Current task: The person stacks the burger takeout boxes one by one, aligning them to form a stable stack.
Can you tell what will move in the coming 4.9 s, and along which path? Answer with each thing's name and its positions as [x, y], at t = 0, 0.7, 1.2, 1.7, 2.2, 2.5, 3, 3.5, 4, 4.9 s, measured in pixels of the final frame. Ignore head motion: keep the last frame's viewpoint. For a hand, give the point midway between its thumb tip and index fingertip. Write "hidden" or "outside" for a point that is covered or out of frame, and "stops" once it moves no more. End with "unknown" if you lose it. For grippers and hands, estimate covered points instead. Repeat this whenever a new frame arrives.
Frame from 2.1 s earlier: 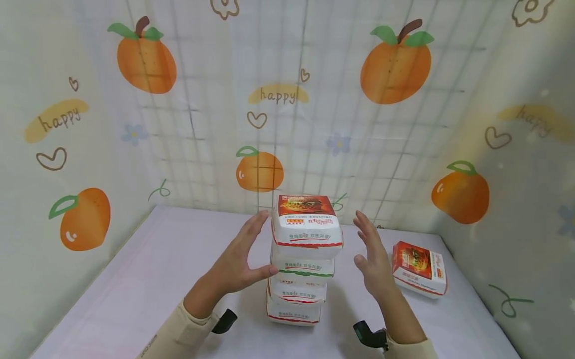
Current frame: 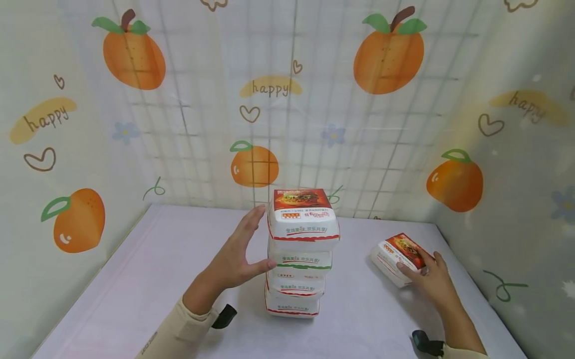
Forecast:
white burger box with red printed lid: [402, 259] [397, 259] [391, 250] [397, 236] [398, 220] [393, 215] [396, 202] [388, 198] [377, 192] [358, 186]
left hand: [290, 232] [289, 231] [289, 225] [291, 218] [294, 216] [298, 213] [301, 211] [302, 210] stops
right hand: [423, 251] [418, 258] [417, 248] [423, 235] [424, 221] [421, 217] [427, 205] [417, 201] [409, 191] [391, 181]

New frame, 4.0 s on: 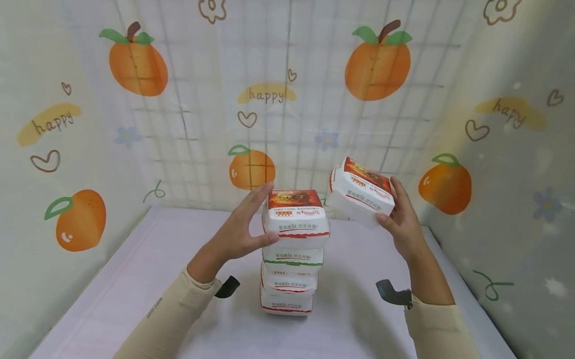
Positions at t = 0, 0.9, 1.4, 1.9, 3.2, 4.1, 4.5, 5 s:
white burger box with red printed lid: [362, 189] [343, 181] [325, 184] [311, 182] [310, 191] stops
right hand: [397, 192] [378, 181] [363, 179] [348, 176] [352, 187] stops

